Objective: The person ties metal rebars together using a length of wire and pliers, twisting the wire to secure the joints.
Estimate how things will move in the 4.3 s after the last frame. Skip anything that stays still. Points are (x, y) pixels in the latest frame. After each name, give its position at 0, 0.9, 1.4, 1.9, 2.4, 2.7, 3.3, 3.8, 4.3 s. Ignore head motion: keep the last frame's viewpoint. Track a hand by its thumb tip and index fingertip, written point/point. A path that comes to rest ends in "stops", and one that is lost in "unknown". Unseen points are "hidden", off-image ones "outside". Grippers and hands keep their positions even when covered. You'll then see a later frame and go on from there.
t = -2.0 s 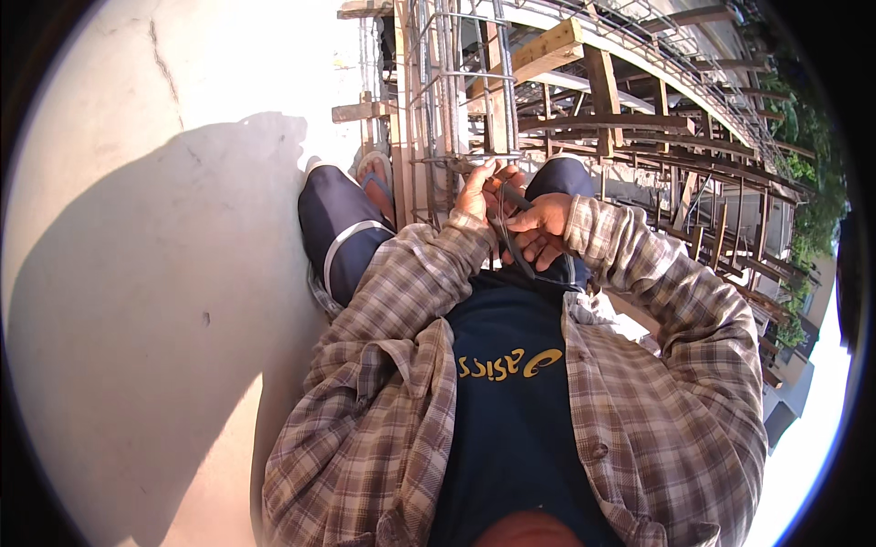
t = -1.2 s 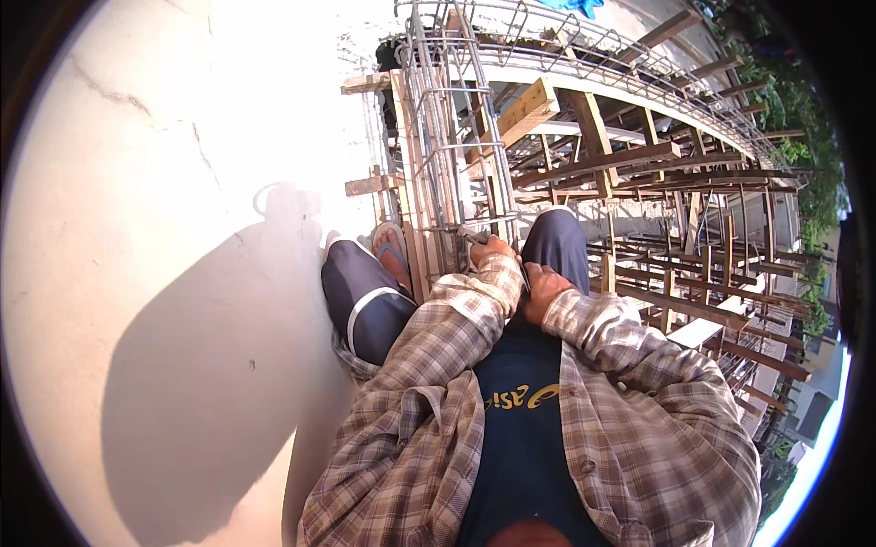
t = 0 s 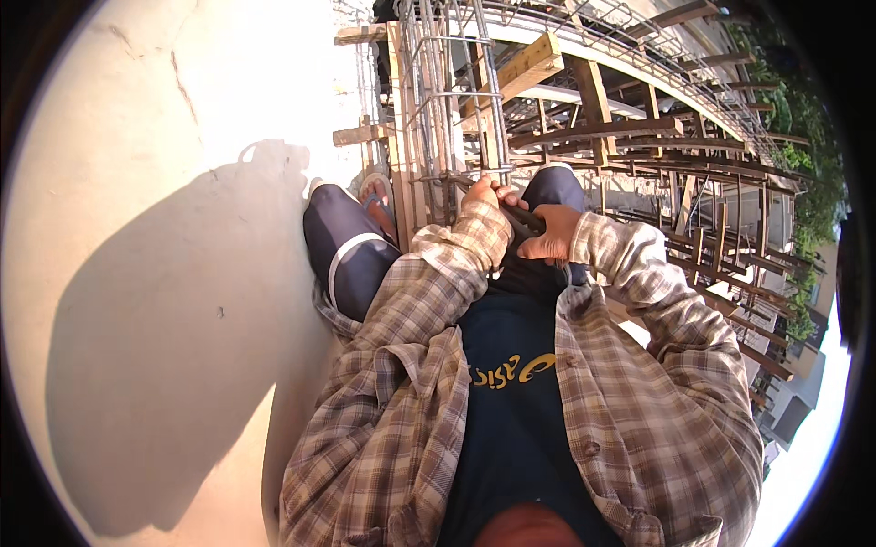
steel pliers with black and orange handles: (512, 211) (495, 240) (492, 259) (478, 255) (493, 241) (474, 214) (517, 251) (468, 249) (371, 272)
length of thin tie wire: hidden hidden hidden (502, 259) (508, 260) (517, 269) (527, 237) (633, 177) hidden
left hand: (480, 171)/(492, 185) (501, 216)/(502, 215) (466, 215)/(483, 215) (415, 189)/(440, 208) (421, 164)/(449, 184) (405, 140)/(424, 156) (494, 182)/(496, 185) (456, 183)/(462, 185) (364, 280)/(343, 250)
right hand: (522, 249)/(531, 233) (500, 275)/(517, 243) (520, 270)/(506, 271) (519, 262)/(516, 240) (526, 254)/(525, 263) (527, 292)/(517, 298) (543, 270)/(540, 241) (635, 185)/(625, 181) (586, 188)/(582, 190)

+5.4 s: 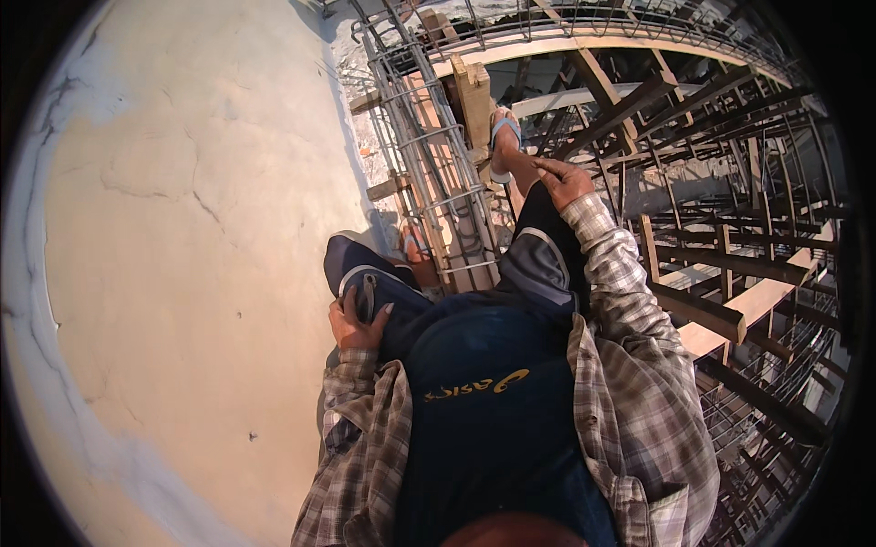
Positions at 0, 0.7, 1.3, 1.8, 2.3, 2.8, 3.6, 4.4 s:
length of thin tie wire: hidden (472, 194) (461, 161) (455, 145) (444, 137) (454, 125) (443, 138) (448, 132)
left hand: (383, 306)/(355, 287) (433, 208)/(441, 202) (430, 161)/(434, 167) (430, 150)/(435, 148) (422, 141)/(421, 142) (452, 114)/(452, 115) (422, 122)/(423, 124) (433, 128)/(431, 127)
right hand: (540, 173)/(535, 162) (519, 192)/(504, 189) (538, 135)/(531, 131) (483, 142)/(478, 137) (459, 140)/(468, 139) (458, 132)/(465, 134) (450, 132)/(468, 145) (457, 126)/(470, 140)

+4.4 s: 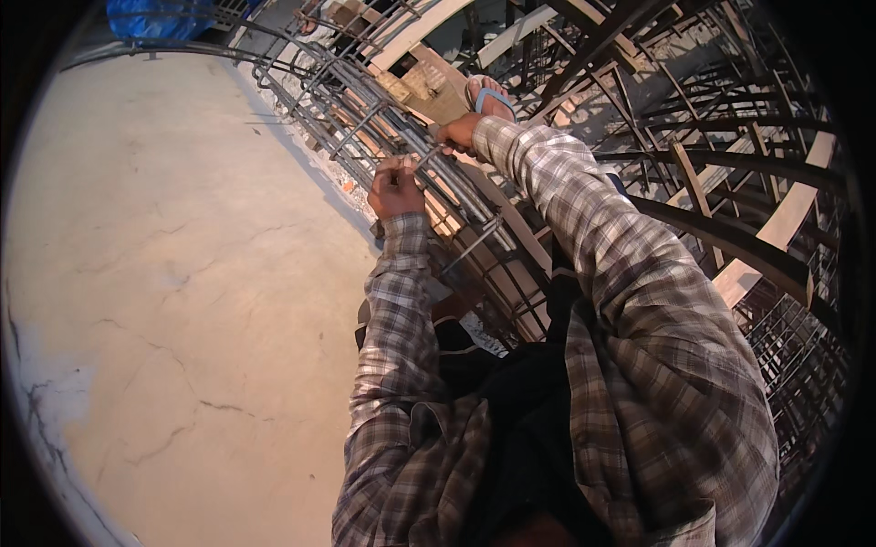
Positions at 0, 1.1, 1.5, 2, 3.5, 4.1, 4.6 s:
steel pliers with black and orange handles: hidden hidden hidden hidden (479, 143) (426, 142) (468, 135)
length of thin tie wire: (424, 153) (442, 147) (443, 153) (468, 207) (463, 128) (451, 142) (447, 140)
left hand: (404, 159)/(401, 158) (434, 154)/(415, 136) (438, 177)/(416, 157) (444, 367)/(422, 353) (472, 127)/(478, 115) (473, 130)/(477, 123) (485, 111)/(498, 107)
right hand: (431, 140)/(453, 150) (471, 145)/(470, 141) (458, 150)/(461, 142) (485, 213)/(474, 189) (560, 106)/(518, 85) (493, 85)/(457, 82) (531, 127)/(534, 107)

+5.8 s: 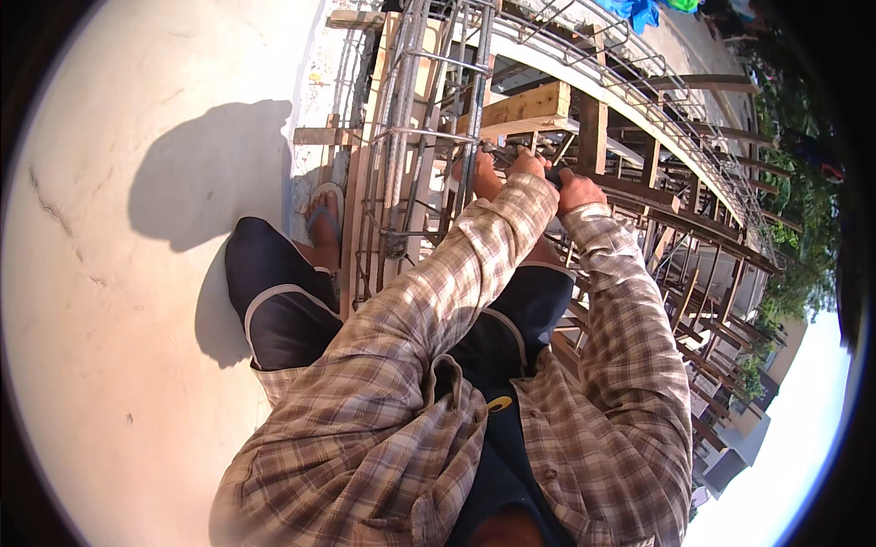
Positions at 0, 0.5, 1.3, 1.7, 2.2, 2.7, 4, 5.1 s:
steel pliers with black and orange handles: (531, 163) (537, 214) (410, 275) stops
length of thin tie wire: (486, 146) (464, 195) (403, 329) (403, 326) (441, 251) (446, 185) (419, 129) (416, 126)
left hand: (519, 142)/(532, 152) (516, 186)/(520, 199) (376, 328)/(391, 307) (376, 322)/(390, 300) (419, 220)/(443, 206) (401, 165)/(404, 163) (417, 124)/(419, 118) (442, 117)/(438, 111)
right hand: (552, 188)/(562, 183) (540, 234)/(530, 241) (433, 290)/(445, 259) (440, 282)/(444, 247) (448, 262)/(436, 253) (485, 206)/(484, 196) (417, 145)/(421, 143) (416, 150)/(428, 126)

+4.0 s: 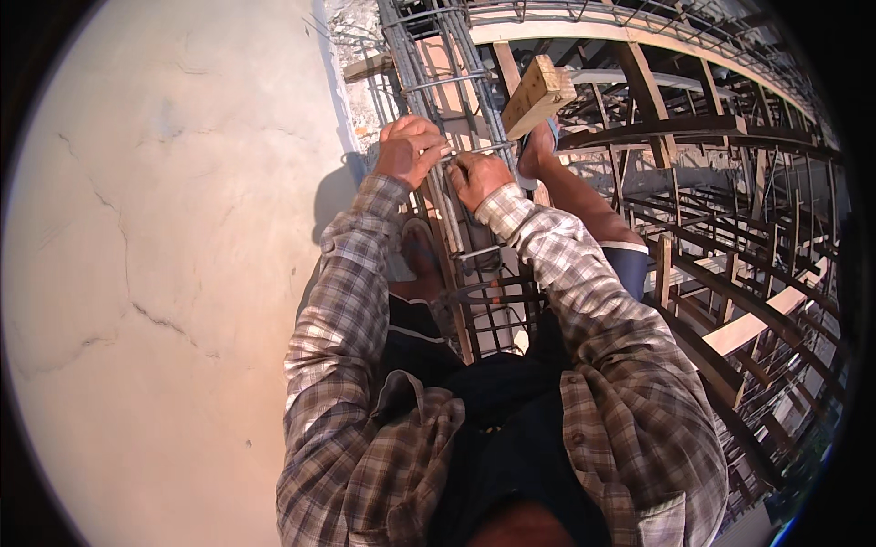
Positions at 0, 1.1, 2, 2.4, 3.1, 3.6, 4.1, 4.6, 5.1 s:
steel pliers with black and orange handles: (487, 291) (487, 291) (487, 291) (487, 291) (487, 291) (487, 291) (487, 291) (496, 285) (553, 192)
left hand: (444, 151)/(444, 144) (464, 134)/(460, 129) (439, 139)/(448, 135) (424, 160)/(419, 151) (447, 175)/(428, 150) (445, 165)/(424, 144) (439, 164)/(435, 149) (433, 155)/(448, 162) (438, 160)/(455, 157)
right hand: (453, 169)/(458, 165) (450, 177)/(450, 151) (453, 182)/(451, 159) (449, 177)/(446, 157) (477, 161)/(474, 147) (477, 132)/(478, 121) (443, 170)/(419, 146) (524, 301)/(515, 269) (613, 213)/(576, 174)

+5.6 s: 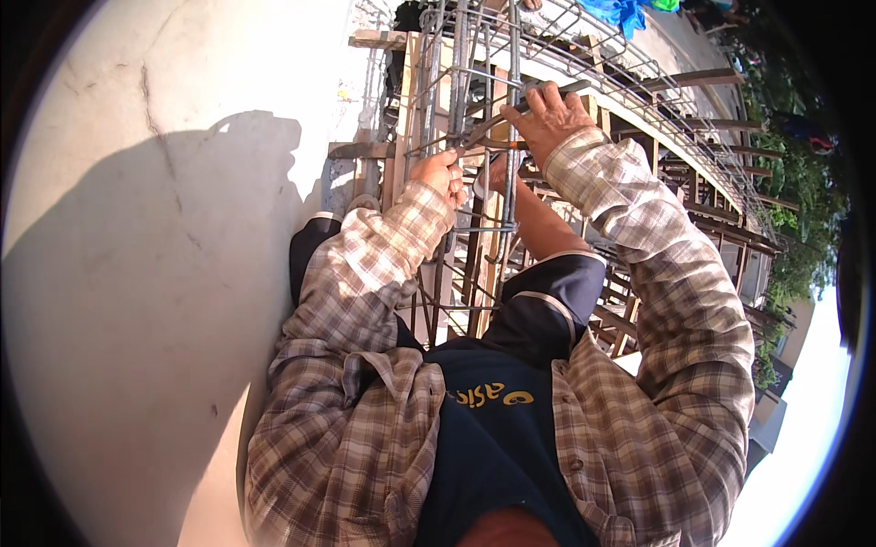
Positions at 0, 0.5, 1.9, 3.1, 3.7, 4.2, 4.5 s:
steel pliers with black and orange handles: (498, 120) (484, 132) (501, 145) (503, 134) (496, 202) (478, 272) (494, 261)
length of thin tie wire: (458, 152) (464, 152) (462, 139) (467, 139) (472, 173) (450, 239) (361, 211)
left hand: (453, 151)/(454, 158) (462, 146)/(480, 156) (486, 132)/(500, 141) (487, 127)/(508, 132) (479, 173)/(487, 190) (451, 240)/(446, 243) (360, 207)/(368, 199)
right hand: (535, 134)/(510, 105) (525, 145)/(526, 127) (540, 175)/(525, 153) (546, 148)/(554, 133) (514, 242)/(529, 228) (475, 307)/(482, 295) (484, 288)/(498, 265)

